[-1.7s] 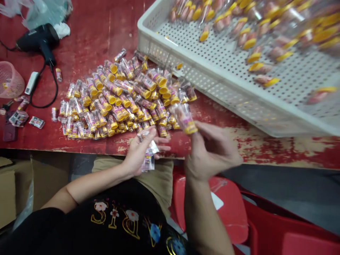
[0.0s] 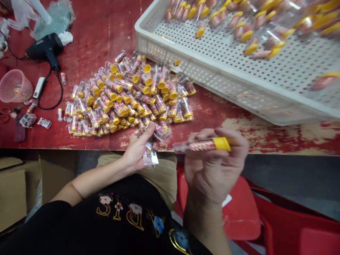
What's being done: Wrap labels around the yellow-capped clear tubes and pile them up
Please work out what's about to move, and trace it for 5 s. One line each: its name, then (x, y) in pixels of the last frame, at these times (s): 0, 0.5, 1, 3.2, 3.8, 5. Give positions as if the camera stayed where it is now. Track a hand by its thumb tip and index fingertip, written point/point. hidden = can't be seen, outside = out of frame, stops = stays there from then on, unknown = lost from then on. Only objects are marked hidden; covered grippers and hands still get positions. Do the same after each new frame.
stack of printed sleeve labels: (148, 148) (150, 152) (157, 153) (161, 146) (181, 148) (168, 151)
yellow-capped clear tube: (203, 146) (186, 153) (179, 149) hidden hidden (140, 74)
yellow-capped clear tube: hidden hidden hidden (187, 139) (215, 140) (238, 170)
left hand: (159, 122)/(155, 132) (171, 135)/(163, 137) (190, 155)/(172, 145) (177, 130)/(170, 125) (216, 127)/(185, 133) (201, 133)/(184, 141)
right hand: (218, 151)/(221, 134) (200, 167)/(199, 155) (179, 161)/(189, 155) (176, 130)/(174, 132) (235, 154)/(236, 137) (228, 171)/(251, 165)

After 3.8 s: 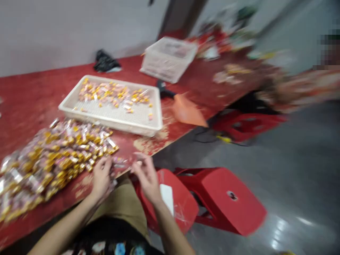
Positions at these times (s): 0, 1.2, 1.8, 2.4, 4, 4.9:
stack of printed sleeve labels: (110, 177) (107, 184) (102, 190) (102, 191) (92, 183) (96, 191)
yellow-capped clear tube: (125, 164) (137, 176) (119, 178) (114, 178) hidden hidden
left hand: (115, 158)/(112, 166) (114, 163)/(115, 171) (113, 171)/(112, 169) (116, 180)/(111, 165) (91, 164)/(92, 170) (93, 166)/(95, 176)
right hand: (133, 167)/(133, 157) (136, 178)/(136, 170) (127, 190)/(122, 175) (118, 186)/(119, 179) unknown

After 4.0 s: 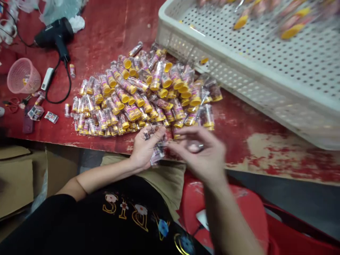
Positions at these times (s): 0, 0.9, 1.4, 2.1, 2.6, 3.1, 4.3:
stack of printed sleeve labels: (156, 147) (158, 160) (160, 164) (167, 166) (170, 166) (155, 165) (153, 149)
yellow-capped clear tube: hidden (194, 170) (193, 171) (192, 160) (194, 163) (202, 82) hidden
left hand: (169, 127)/(160, 130) (173, 132)/(164, 143) (178, 139)/(172, 144) (205, 173)/(189, 139) (205, 175)/(189, 138) (167, 146)/(167, 138) (167, 126)/(163, 127)

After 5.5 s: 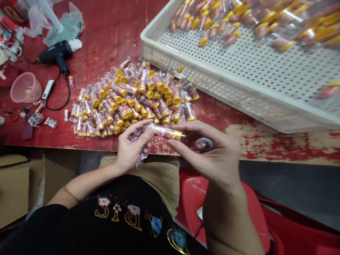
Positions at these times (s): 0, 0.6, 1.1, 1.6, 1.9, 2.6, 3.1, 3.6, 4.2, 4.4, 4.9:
stack of printed sleeve labels: (139, 147) (133, 146) (140, 148) (147, 149) (144, 151) (137, 149) (137, 146) (146, 149) (149, 149) (151, 152) (153, 151)
yellow-capped clear tube: (166, 132) (156, 128) (166, 137) (175, 145) (172, 152) (167, 133) hidden hidden hidden hidden hidden
yellow-capped clear tube: (203, 144) (190, 138) (223, 155) (208, 167) (208, 172) (197, 152) (170, 135) (184, 147) (177, 153) (181, 154) (174, 147)
left hand: (157, 130)/(154, 122) (147, 125)/(146, 119) (166, 150)/(172, 156) (174, 137)/(171, 135) (169, 143)/(168, 141) (152, 130)/(153, 130) (141, 127)/(145, 121) (159, 128)/(152, 133) (162, 126)/(159, 131) (167, 132)/(164, 137) (177, 144)/(170, 127)
right hand: (168, 141)/(171, 131) (161, 136)/(160, 124) (198, 143)/(197, 136) (179, 156)/(181, 145) (178, 159)/(178, 153) (171, 137)/(171, 132) (148, 128)/(153, 124) (165, 134)/(165, 138) (170, 156)/(178, 145) (172, 156)/(184, 143) (177, 159)/(183, 150)

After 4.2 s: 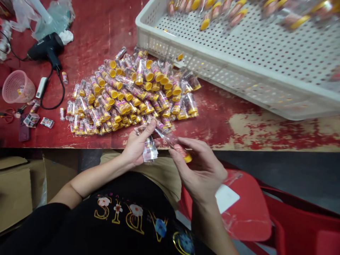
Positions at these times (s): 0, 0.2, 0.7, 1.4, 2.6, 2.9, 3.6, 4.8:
stack of printed sleeve labels: (148, 145) (150, 149) (152, 147) (153, 149) (139, 148) (143, 134) (149, 146) (147, 150)
yellow-capped clear tube: (178, 149) (182, 149) (174, 142) (172, 141) hidden hidden hidden hidden
yellow-capped clear tube: hidden hidden hidden hidden hidden outside (173, 136) (176, 146)
left hand: (161, 121)/(158, 126) (167, 127)/(163, 132) (177, 139)/(169, 121) (176, 143)/(168, 124) (143, 121)/(144, 126) (146, 106)/(149, 112) (155, 117)/(151, 128) (176, 133)/(172, 127)
right hand: (170, 152)/(178, 140) (172, 152)/(184, 138) (178, 155)/(184, 145) (177, 152)/(184, 147) unknown

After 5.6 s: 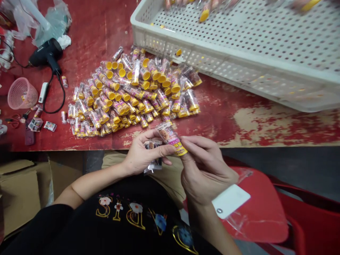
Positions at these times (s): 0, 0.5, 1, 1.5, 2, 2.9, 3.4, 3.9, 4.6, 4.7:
stack of printed sleeve labels: (153, 154) (142, 143) (131, 131) (130, 165) (149, 129) (148, 147) (150, 152) (155, 153) (153, 151) (149, 148)
yellow-capped clear tube: (173, 140) (157, 125) (132, 92) hidden hidden hidden hidden hidden hidden hidden
yellow-capped clear tube: hidden hidden hidden hidden (178, 114) (182, 146) (174, 134) (181, 138) (176, 132) (168, 125)
left hand: (184, 148)/(171, 142) (163, 130)/(156, 129) (130, 101)/(135, 103) (143, 151)/(150, 153) (155, 100)/(155, 106) (159, 116)/(156, 126) (167, 127)/(161, 124) (184, 146)/(173, 115) (179, 143)/(169, 113) (169, 129)/(163, 111)
right hand: (177, 147)/(179, 140) (162, 132)/(164, 125) (138, 98)/(134, 91) unknown

